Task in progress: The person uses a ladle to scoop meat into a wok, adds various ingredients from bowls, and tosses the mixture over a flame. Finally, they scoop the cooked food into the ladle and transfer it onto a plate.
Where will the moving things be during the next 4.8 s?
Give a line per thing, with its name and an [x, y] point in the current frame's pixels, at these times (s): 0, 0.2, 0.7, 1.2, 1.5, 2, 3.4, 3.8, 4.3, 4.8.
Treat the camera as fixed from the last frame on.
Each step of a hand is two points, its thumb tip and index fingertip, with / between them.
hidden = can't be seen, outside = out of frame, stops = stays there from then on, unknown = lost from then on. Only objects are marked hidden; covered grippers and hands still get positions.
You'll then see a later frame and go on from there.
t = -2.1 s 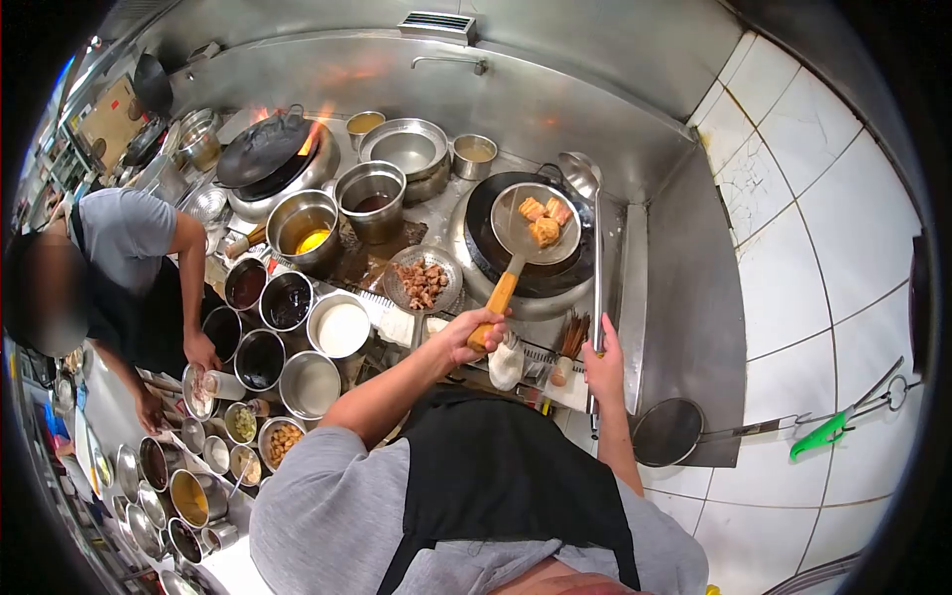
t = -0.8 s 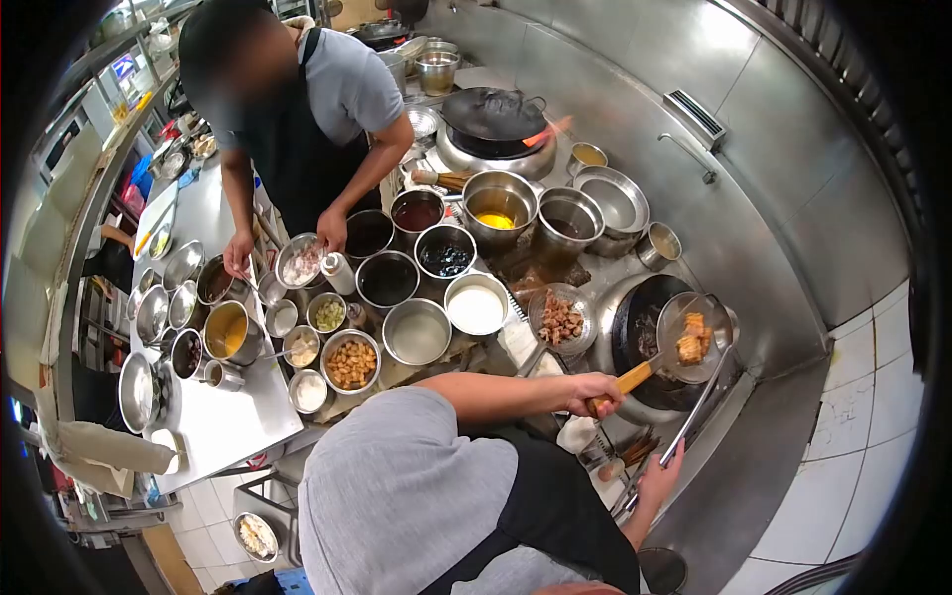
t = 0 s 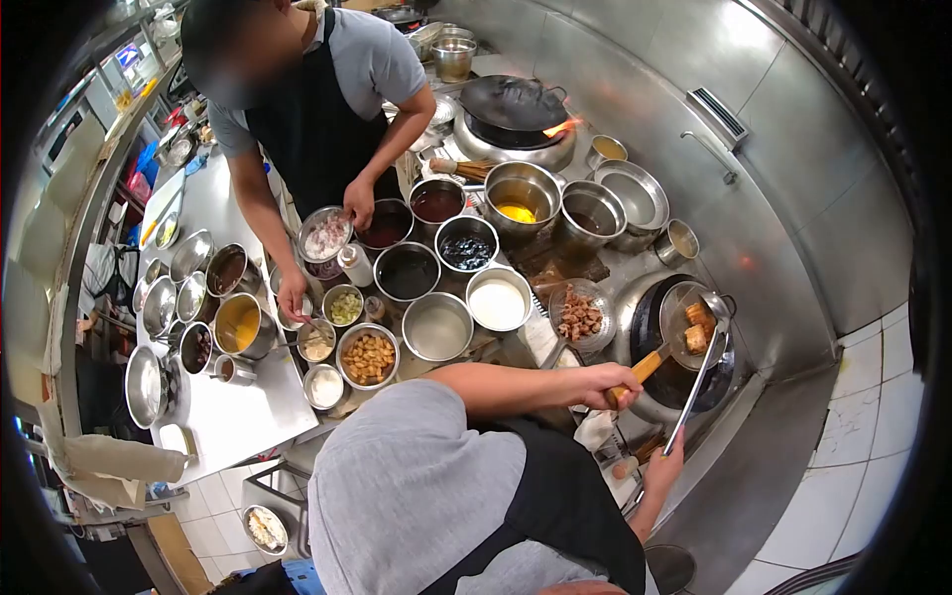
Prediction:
mesh strainer with wooden handle: [687, 329] [681, 324] [679, 293] [707, 306] [695, 322] [678, 306] [596, 202] stops
long steel ladle: [699, 375] [717, 368] [696, 383] [708, 382] [738, 376] [681, 371] [681, 358] [548, 335] [251, 389] [167, 337]
left hand: [641, 388]/[637, 383] [637, 377]/[632, 373] [629, 364]/[630, 351] [636, 373]/[640, 364] [639, 381]/[641, 371] [629, 387]/[631, 369] [526, 323]/[527, 322] [396, 387]/[398, 377] [302, 425]/[306, 413] [238, 458]/[240, 449]
right hand: [664, 451]/[685, 426] [668, 445]/[694, 425] [663, 401]/[684, 397] [663, 435]/[693, 418] [677, 444]/[708, 428] [678, 407]/[672, 407] [693, 417]/[686, 414] [613, 392]/[609, 404] [316, 407]/[313, 409] [175, 356]/[170, 343]

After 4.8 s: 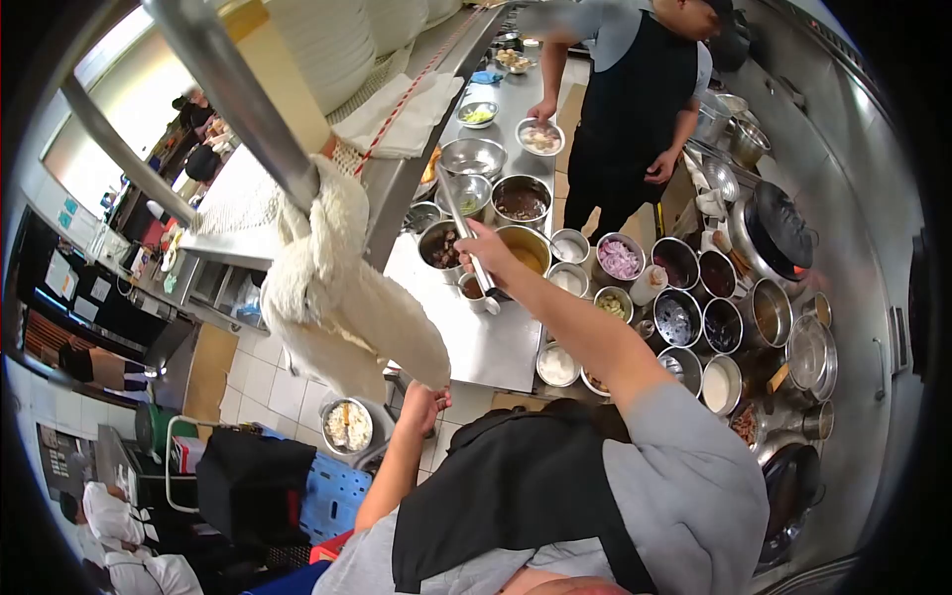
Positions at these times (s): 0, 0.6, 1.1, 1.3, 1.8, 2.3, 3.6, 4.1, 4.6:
long steel ladle: [458, 220] [507, 226] [729, 408] [765, 499] [739, 593] [753, 586] [813, 530] [818, 526] [846, 473]
black wok: [788, 498] [788, 498] [788, 498] [788, 498] [788, 498] [788, 498] [789, 500] [792, 496] [812, 447]
white cloth: [696, 524] [696, 524] [696, 524] [696, 524] [696, 524] [694, 523] [741, 520] [758, 507] [778, 467]
left hand: [442, 377]/[442, 367] [478, 366]/[483, 363] [624, 428]/[620, 429] [660, 490]/[658, 489] [689, 530]/[697, 514] [698, 531]/[722, 507] [757, 514]/[749, 512] [771, 498]/[768, 499] [788, 456]/[786, 458]
right hand: [457, 245]/[453, 227] [511, 249]/[508, 248] [698, 499]/[704, 463] [710, 576]/[725, 547] outside outside [786, 558]/[801, 548] [797, 561]/[807, 550] [827, 516]/[839, 500]

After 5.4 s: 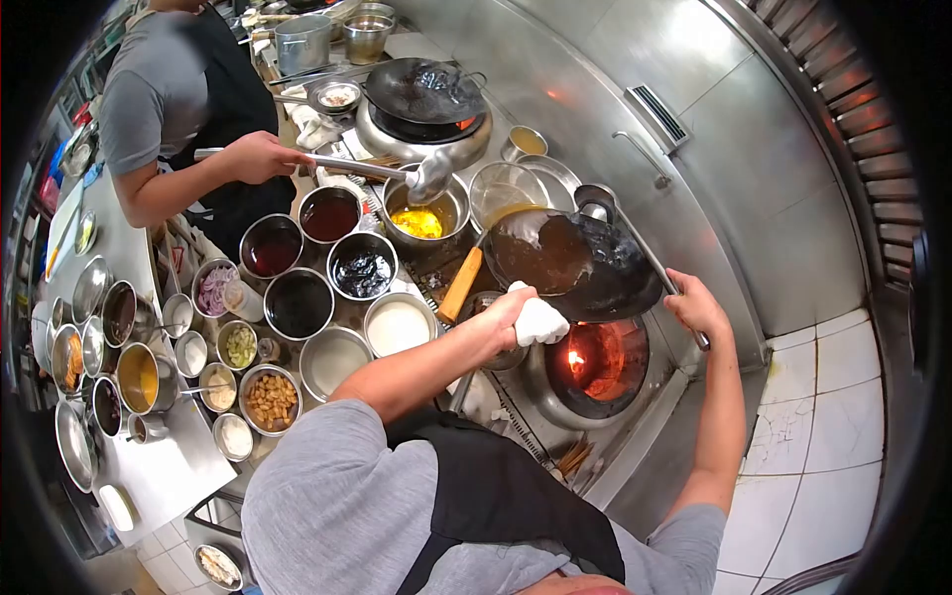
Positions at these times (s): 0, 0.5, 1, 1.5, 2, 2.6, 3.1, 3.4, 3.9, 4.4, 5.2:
long steel ladle: [643, 247] [634, 214] [644, 173] [705, 330] [618, 424] [624, 434] [605, 414] [400, 419] [316, 454] [329, 460] [340, 461]
black wok: [573, 265] [578, 243] [600, 213] [605, 341] [609, 355] stops
white cloth: [538, 318] [548, 302] [550, 315] [554, 389] [563, 404] [526, 454] [515, 462] stops
left hand: [532, 292]/[547, 303] [541, 279]/[557, 283] [545, 292]/[572, 296] [559, 369]/[564, 373] [569, 385]/[563, 384] [521, 462]/[522, 430] [444, 465]/[438, 443] [309, 447]/[312, 444] [278, 418]/[280, 418] stops
right hand: [671, 305]/[666, 274] [663, 260]/[659, 230] [685, 246]/[672, 216] [693, 403]/[706, 368] [585, 493]/[606, 470] [600, 462]/[615, 451] [594, 474]/[586, 447] [471, 523]/[460, 480] [389, 515]/[368, 479] [397, 520]/[383, 485] [402, 508]/[386, 475]

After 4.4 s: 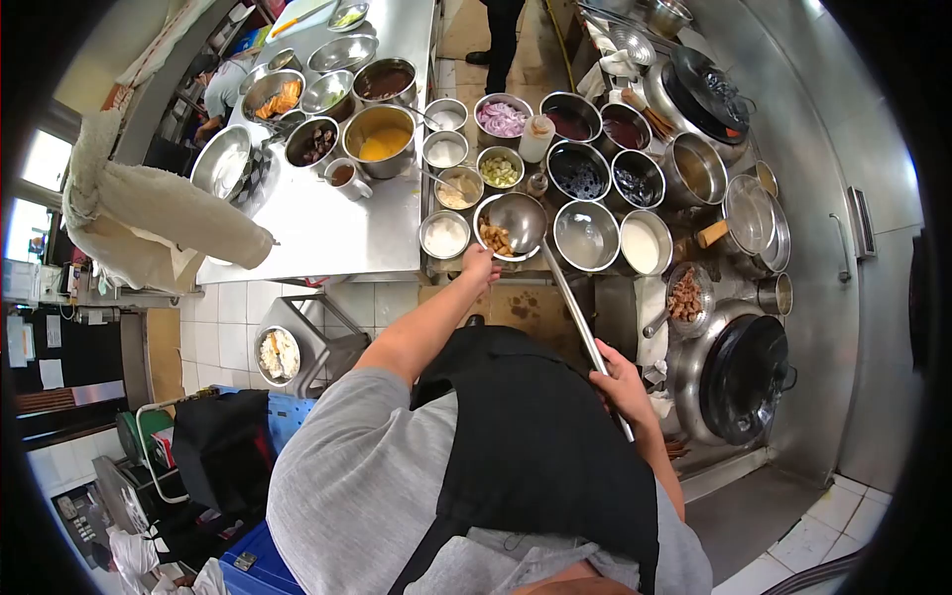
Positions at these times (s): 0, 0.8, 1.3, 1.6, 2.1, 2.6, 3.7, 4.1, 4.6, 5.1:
long steel ladle: [567, 293] [569, 302] [569, 302] [588, 295] [777, 418] [746, 440] [431, 59] [370, 78] [356, 109] [362, 101]
steel bowl with green vegetables: [327, 94] [327, 94] [327, 94] [327, 94] hidden hidden [325, 92] [294, 119] [309, 134] [313, 135]
left hand: [492, 248]/[491, 250] [492, 250]/[492, 246] [492, 258]/[489, 242] [490, 264]/[485, 257] [554, 332]/[552, 324] [590, 297]/[589, 288] [316, 109]/[318, 116] [280, 144]/[283, 146] [278, 179]/[282, 188] [283, 206]/[284, 209]
right hand: [592, 378]/[593, 343] [593, 375]/[594, 339] [599, 375]/[596, 341] [620, 387]/[617, 349] [739, 420]/[755, 426] [709, 443]/[724, 449] [461, 132]/[473, 108] [393, 124]/[400, 102] [381, 143]/[385, 119] [381, 130]/[385, 112]

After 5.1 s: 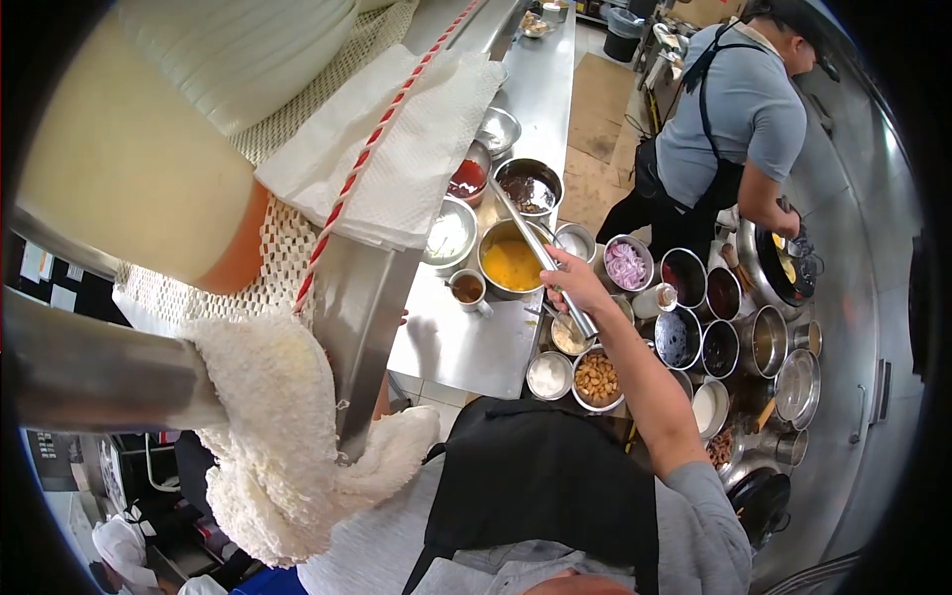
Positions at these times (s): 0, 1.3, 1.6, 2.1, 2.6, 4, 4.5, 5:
long steel ladle: [524, 231] [520, 226] [517, 216] [555, 230] [746, 484] [724, 577] [733, 567] [724, 563]
perforated steel skimmer: [721, 448] [721, 448] [721, 448] [721, 448] [721, 448] [762, 480] [791, 476] [722, 459]
left hand: [392, 295]/[391, 296] [400, 315]/[398, 315] [403, 313]/[400, 312] [437, 324]/[437, 324] [610, 445]/[609, 441] [726, 497]/[725, 490] [749, 495]/[759, 478] [689, 476]/[686, 475]
right hand: [542, 279]/[542, 249] [538, 252]/[532, 239] [540, 245]/[534, 233] [585, 261]/[575, 262] [725, 541]/[730, 515] [699, 594]/[705, 592] [714, 580]/[719, 573] [685, 585]/[698, 579]

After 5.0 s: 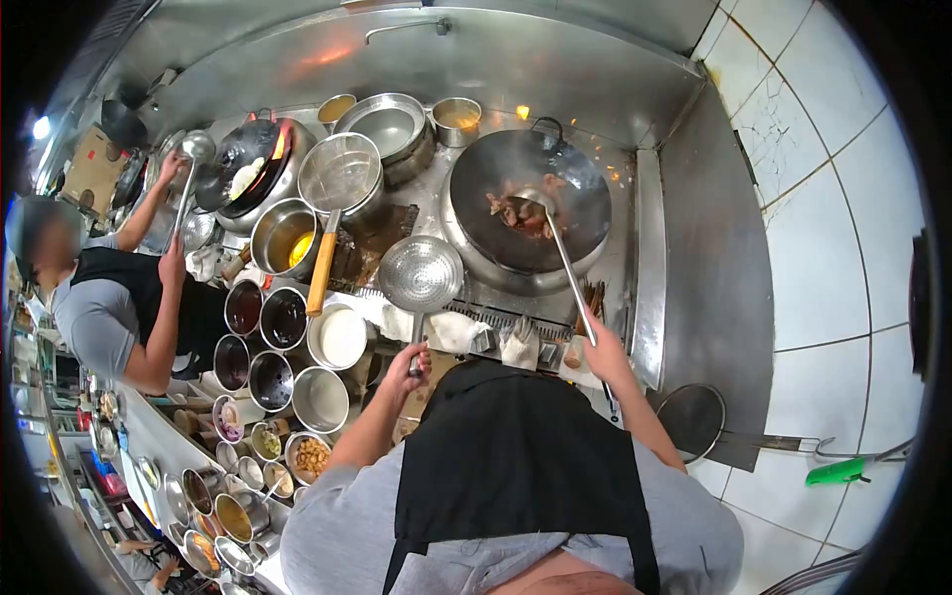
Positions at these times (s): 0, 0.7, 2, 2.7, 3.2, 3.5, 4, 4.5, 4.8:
long steel ladle: [567, 265] [586, 253] [583, 269] [559, 303] [560, 286] [561, 305] [560, 296] [560, 270] [566, 307]
black wok: [530, 199] [530, 199] [533, 202] [525, 210] [530, 213] [524, 222] [527, 217] stops
white cloth: [519, 345] [524, 345] [516, 279] [512, 288] [509, 291] [515, 314] [513, 289] [514, 300] [518, 297]
left hand: [421, 343]/[421, 348] [530, 352]/[512, 320] [514, 257]/[510, 258] [507, 267]/[505, 266] [503, 273]/[508, 273] [507, 288]/[509, 289] [511, 266]/[515, 269] stops
right hand: [584, 340]/[585, 309] [599, 323]/[598, 292] [591, 339]/[595, 307] [582, 385]/[584, 348] [573, 355]/[575, 323] [584, 377]/[583, 342] [577, 367]/[576, 334] [571, 357]/[573, 322] [591, 392]/[591, 354]

